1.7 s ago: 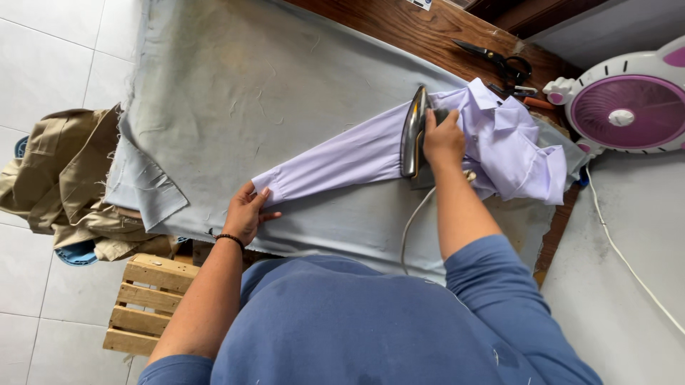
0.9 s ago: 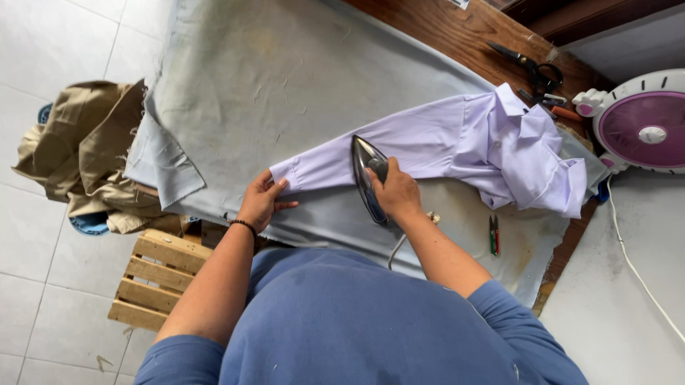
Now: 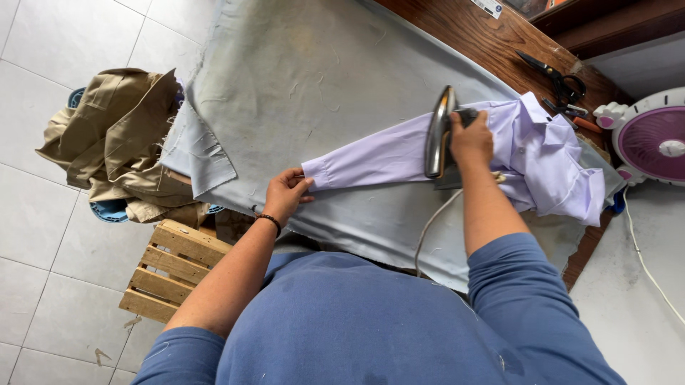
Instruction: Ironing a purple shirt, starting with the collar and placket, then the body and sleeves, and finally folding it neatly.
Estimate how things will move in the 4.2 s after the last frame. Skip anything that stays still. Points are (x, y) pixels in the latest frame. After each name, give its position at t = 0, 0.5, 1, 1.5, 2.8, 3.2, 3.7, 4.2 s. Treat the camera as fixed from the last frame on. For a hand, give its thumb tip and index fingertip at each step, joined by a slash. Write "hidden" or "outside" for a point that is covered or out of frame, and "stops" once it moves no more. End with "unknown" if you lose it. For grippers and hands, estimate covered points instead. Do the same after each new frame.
light purple shirt: (501, 152) (489, 146) (487, 145) (480, 145) (515, 148) (518, 143) (519, 149) (514, 155)
grey electric iron: (445, 139) (341, 162) (345, 152) (320, 178) (441, 147) (455, 128) (412, 144) (452, 215)
left hand: (311, 180)/(307, 171) (313, 178)/(307, 170) (310, 180)/(299, 177) (289, 182)/(285, 174) (331, 179)/(327, 175) (324, 176)/(315, 160) (318, 161)/(309, 159) (314, 159)/(305, 155)
right hand: (453, 114)/(475, 118) (335, 153)/(354, 154) (342, 145)/(359, 145) (317, 180)/(337, 174) (451, 131)/(472, 134) (471, 103)/(487, 109) (413, 133)/(425, 137) (447, 213)/(460, 208)

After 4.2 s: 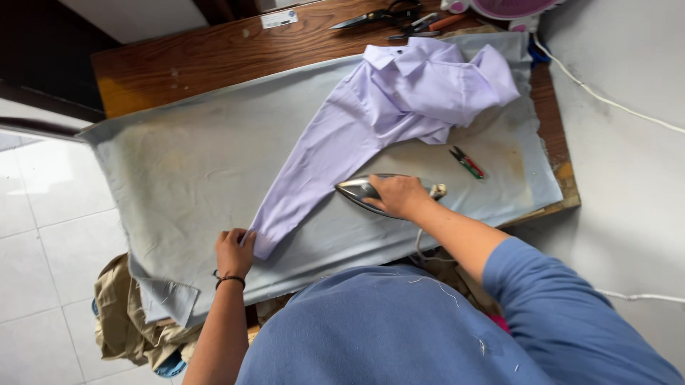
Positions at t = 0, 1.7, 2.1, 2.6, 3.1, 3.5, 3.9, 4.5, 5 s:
light purple shirt: (391, 107) hidden (298, 162) (299, 171) (302, 163) (304, 172) (305, 185) (304, 181) (301, 179)
grey electric iron: (377, 196) (470, 185) (470, 185) (470, 185) (470, 185) (470, 185) (470, 185) (408, 187) (372, 206)

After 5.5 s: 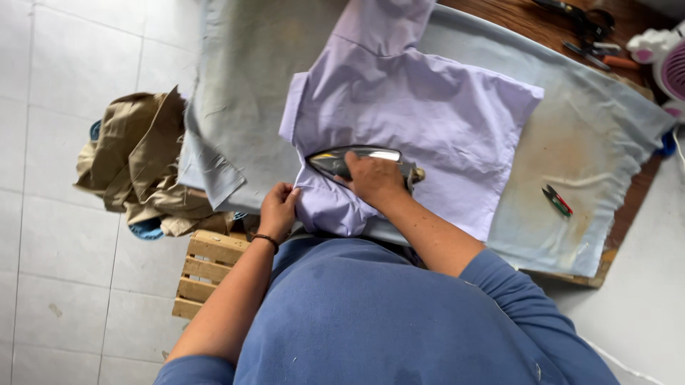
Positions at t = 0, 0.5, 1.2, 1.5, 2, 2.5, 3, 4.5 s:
light purple shirt: (401, 123) (400, 125) (411, 131) (411, 131) (399, 129) (396, 134) (399, 130) (418, 120)
grey electric iron: (351, 166) (372, 163) (419, 177) (466, 164) (480, 99) (489, 97) (372, 62) (536, 113)
left hand: (299, 190)/(298, 191) (300, 191)/(295, 195) (338, 188)/(337, 151) (332, 173)/(328, 140) (296, 107)/(286, 100) (335, 36)/(328, 35) (317, 73)/(309, 65) (331, 80)/(315, 43)
right hand: (339, 179)/(358, 167) (360, 175)/(377, 162) (408, 186)/(430, 177) (455, 167)/(483, 164) (465, 105)/(493, 100) (477, 103)/(505, 95) (357, 69)/(375, 55) (538, 97)/(560, 104)

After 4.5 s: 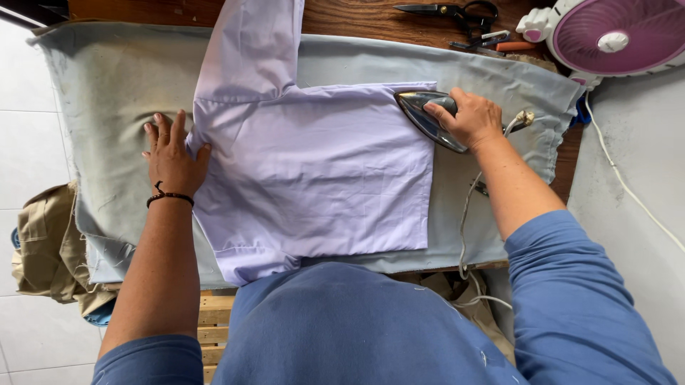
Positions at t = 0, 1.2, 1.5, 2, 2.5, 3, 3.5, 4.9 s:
light purple shirt: (310, 160) (310, 160) (310, 160) (320, 158) (325, 157) (319, 157) (322, 153) (323, 165)
grey electric iron: (437, 118) (453, 107) (453, 107) (446, 106) (387, 211) (386, 213) (279, 209) (398, 192)
left hand: (209, 146)/(179, 114) (208, 137)/(185, 106) (229, 140)/(201, 110) (232, 232)/(227, 232) (235, 229)/(236, 232) (235, 231)/(233, 234) (230, 231)/(231, 233) (277, 238)/(264, 206)
right hand: (428, 106)/(455, 105) (505, 214)/(516, 200) (521, 216)/(536, 200) (461, 110)/(474, 90) (379, 223)/(402, 211) (378, 230)/(398, 217) (270, 226)/(282, 210) (396, 192)/(420, 184)

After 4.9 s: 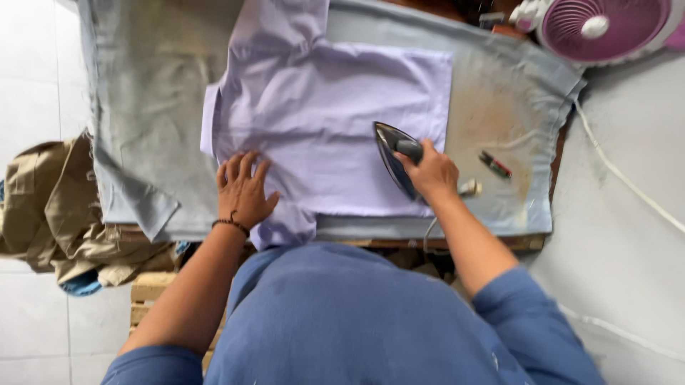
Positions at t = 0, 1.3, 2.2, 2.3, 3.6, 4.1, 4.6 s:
grey electric iron: (399, 158) (404, 108) (336, 68) (308, 71) (322, 161) (416, 177) (493, 175)
left hand: (278, 192)/(269, 158) (293, 162)/(278, 115) (292, 161)/(277, 114) (289, 159)/(277, 115) (208, 130)/(203, 131) (203, 129)/(198, 130) (230, 221)/(219, 223)
right hand: (398, 154)/(421, 150) (410, 87)/(429, 90) (325, 81)/(346, 61) (295, 81)/(315, 63) (304, 181)/(324, 169) (401, 185)/(426, 178) (488, 164)/(516, 165)

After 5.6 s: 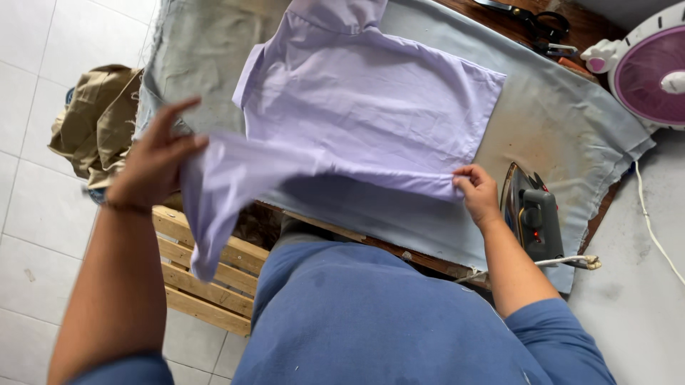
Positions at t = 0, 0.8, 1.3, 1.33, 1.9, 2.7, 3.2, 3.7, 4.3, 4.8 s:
light purple shirt: (359, 112) (368, 92) (364, 94) (364, 91) (367, 92) (366, 93) (370, 90) (361, 87) (353, 87) (365, 92)
left hand: (207, 141)/(203, 103) (260, 119)/(249, 110) (254, 117)/(248, 112) (256, 117)/(248, 112) (263, 112)/(257, 107) (258, 123)/(258, 109) (326, 169)/(337, 141) (297, 148)/(299, 132) (268, 97)/(286, 109) (276, 110)/(268, 118)
right hand: (455, 181)/(454, 174) (417, 148)/(432, 145) (484, 155)/(482, 158) (478, 156)/(477, 159) (479, 191)/(486, 206) (440, 174)/(453, 169) (385, 169)/(403, 143) (323, 123)/(311, 109) (392, 80)/(384, 73) (462, 154)/(474, 158)

